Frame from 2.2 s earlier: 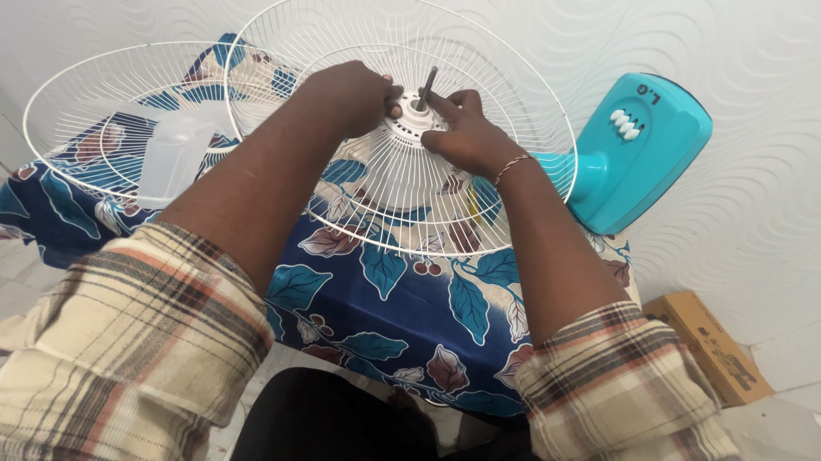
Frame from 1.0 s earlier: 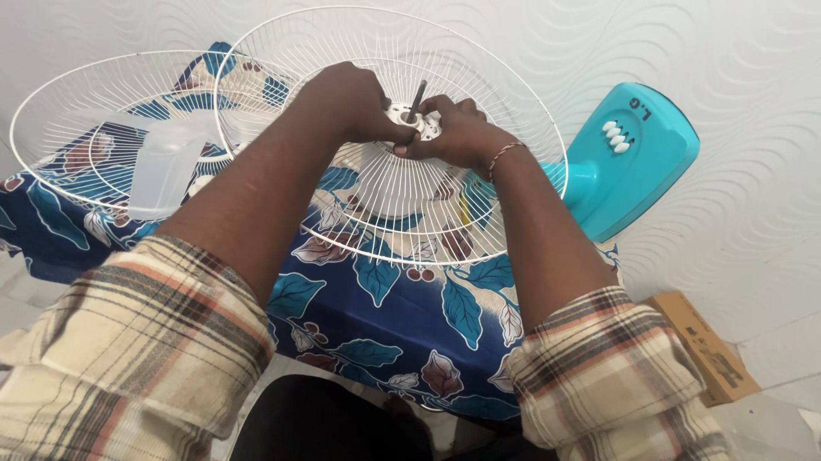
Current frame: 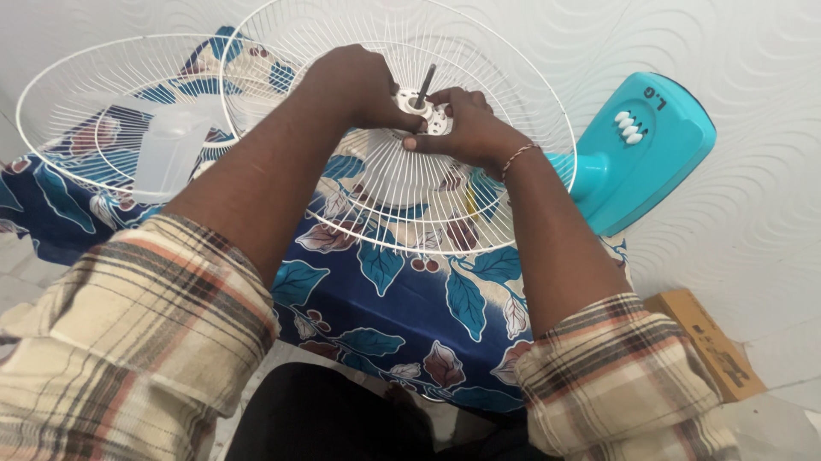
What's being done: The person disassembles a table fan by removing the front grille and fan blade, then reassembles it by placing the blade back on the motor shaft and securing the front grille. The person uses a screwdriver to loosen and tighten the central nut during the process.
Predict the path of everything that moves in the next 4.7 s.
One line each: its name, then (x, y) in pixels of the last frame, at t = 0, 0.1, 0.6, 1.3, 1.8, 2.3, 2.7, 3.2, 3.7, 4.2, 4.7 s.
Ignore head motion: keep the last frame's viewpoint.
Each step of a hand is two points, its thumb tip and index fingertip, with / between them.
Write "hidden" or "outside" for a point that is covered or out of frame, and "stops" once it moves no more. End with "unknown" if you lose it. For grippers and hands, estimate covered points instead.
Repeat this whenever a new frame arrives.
left hand: (415, 134)/(379, 102) (415, 135)/(381, 94) (408, 133)/(374, 106) (397, 131)/(380, 95) (396, 126)/(380, 96) (390, 121)/(380, 100) (387, 123)/(382, 100) (382, 123)/(380, 103) (391, 125)/(375, 89) (388, 123)/(368, 84) (383, 112)/(368, 94)
right hand: (407, 152)/(436, 100) (407, 156)/(435, 100) (407, 156)/(434, 104) (412, 149)/(435, 114) (413, 144)/(433, 114) (414, 143)/(435, 119) (409, 145)/(419, 89) (405, 149)/(423, 98) (403, 142)/(401, 89) (400, 142)/(397, 98) (397, 146)/(412, 97)

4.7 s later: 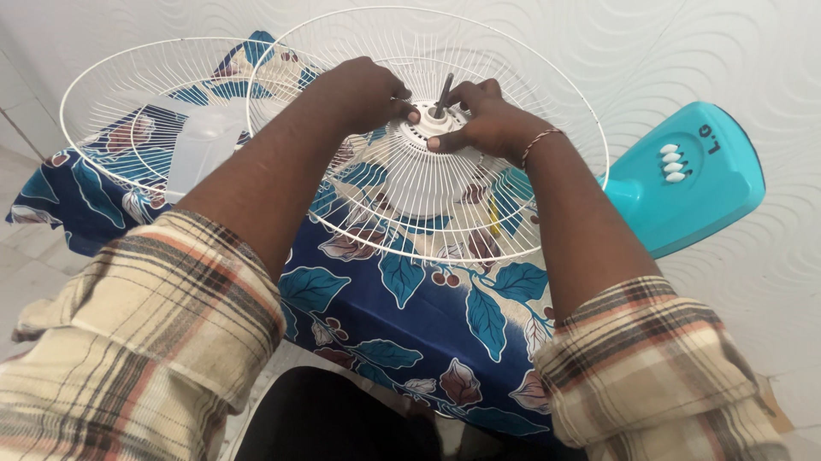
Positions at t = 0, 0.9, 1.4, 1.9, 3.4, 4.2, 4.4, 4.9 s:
left hand: (415, 118)/(400, 99) (435, 134)/(381, 111) (440, 135)/(388, 100) (437, 136)/(392, 111) (433, 138)/(393, 110) (427, 139)/(401, 107) stops
right hand: (429, 153)/(446, 104) (427, 151)/(443, 104) (428, 153)/(443, 101) (426, 155)/(448, 100) (430, 156)/(453, 111) (432, 150)/(458, 116) stops

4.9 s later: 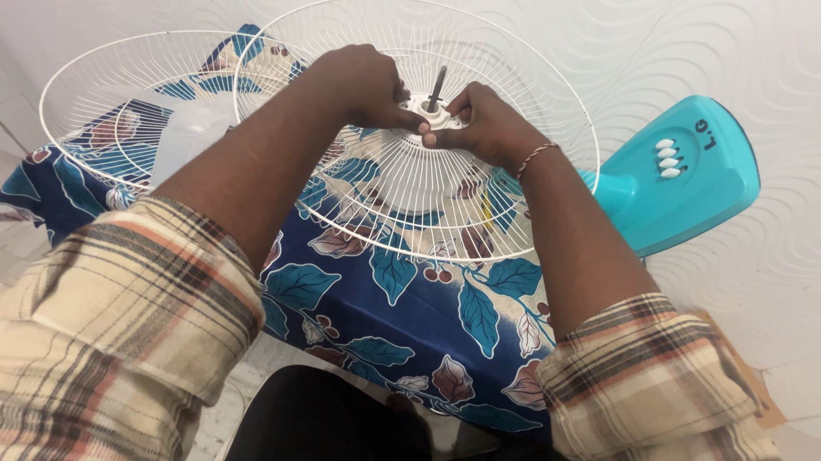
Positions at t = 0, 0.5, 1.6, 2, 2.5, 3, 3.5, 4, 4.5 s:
white wire rear fan grille: (422, 123) (423, 126) (428, 128) (430, 137) (428, 138) (424, 134) stops
left hand: (421, 135)/(393, 103) (416, 133)/(393, 108) (422, 140)/(394, 115) (421, 140)/(396, 124) (419, 141)/(393, 120) (416, 145)/(392, 119) (413, 147)/(396, 120) (412, 143)/(397, 118) (412, 138)/(398, 113)
right hand: (425, 146)/(455, 115) (426, 149)/(455, 117) (415, 152)/(425, 101) (415, 158)/(423, 104) (416, 155)/(424, 108) (415, 154)/(418, 104) (412, 155)/(422, 110) (410, 151)/(424, 111) (411, 146)/(428, 99)

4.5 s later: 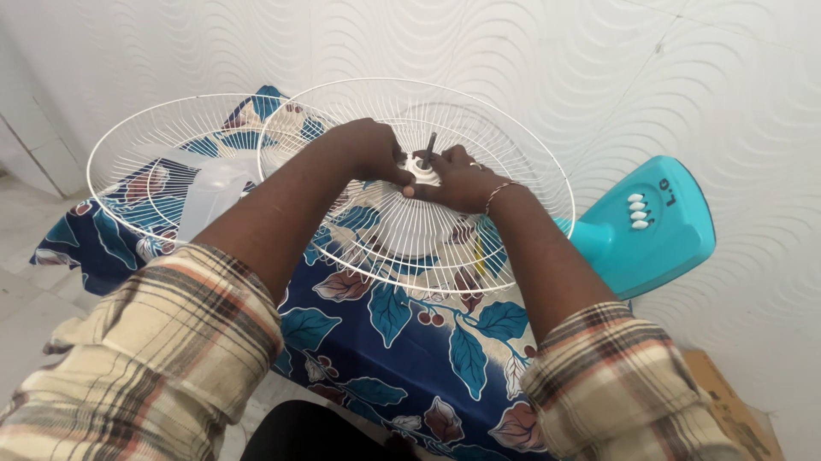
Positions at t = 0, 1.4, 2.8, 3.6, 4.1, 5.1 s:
left hand: (407, 187)/(395, 165) (277, 118)/(279, 111) (401, 301)/(402, 294) (435, 290)/(435, 285) (434, 286)/(438, 289) (409, 335)/(407, 329)
right hand: (405, 195)/(421, 152) (486, 279)/(513, 261) (465, 294)/(462, 284) (442, 301)/(444, 278) (439, 305)/(448, 277) (507, 284)/(501, 284)

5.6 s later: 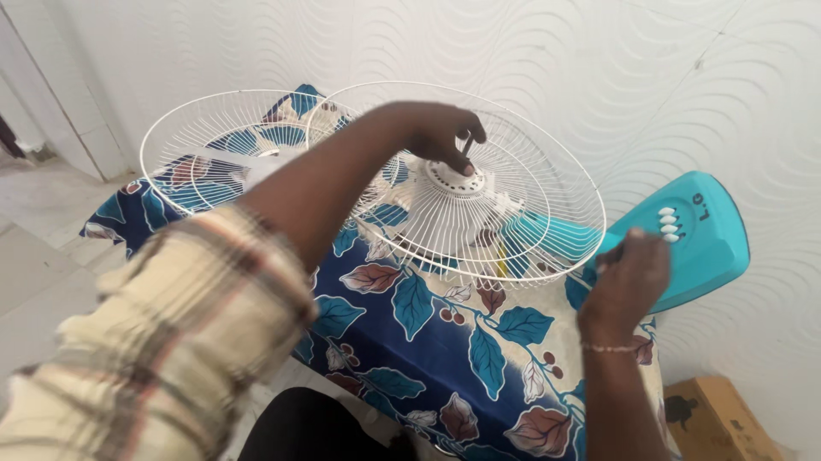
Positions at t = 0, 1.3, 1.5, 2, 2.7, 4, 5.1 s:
white wire rear fan grille: (455, 179) (456, 185) (455, 183) (455, 187) (455, 199) stops
left hand: (472, 174)/(478, 138) (477, 186)/(458, 159) (462, 191)/(460, 169) (451, 195)/(463, 170) (451, 205)/(452, 175) (436, 182)/(437, 177) (436, 193)/(442, 177)
right hand: (634, 231)/(618, 257) (470, 205)/(483, 173) (471, 202)/(487, 171) (472, 204)/(490, 171) (470, 213)/(490, 176) (461, 200)/(471, 177) (476, 183)/(490, 178)

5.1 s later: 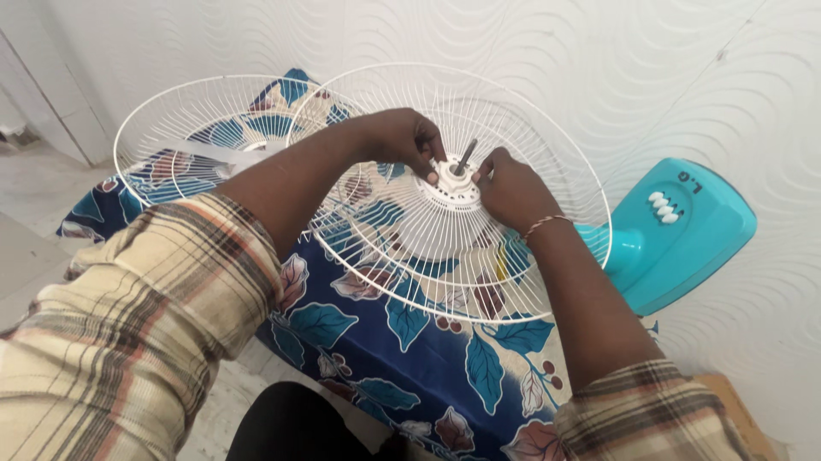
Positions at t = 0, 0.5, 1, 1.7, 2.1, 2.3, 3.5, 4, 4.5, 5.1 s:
left hand: (430, 185)/(437, 167) (429, 186)/(428, 175) (433, 184)/(438, 166) (422, 168)/(445, 157) (419, 168)/(454, 138) (415, 163)/(426, 169) (457, 195)/(450, 170) (478, 186)/(449, 161) (465, 160)/(478, 113) (468, 105)/(433, 96)
right hand: (473, 174)/(488, 169) (465, 184)/(466, 166) (463, 183)/(486, 169) (473, 170)/(488, 167) (473, 178)/(490, 162) (480, 181)/(492, 163) (541, 139)/(555, 127) (595, 206)/(616, 239) (598, 206)/(618, 246) (588, 211)/(584, 242)

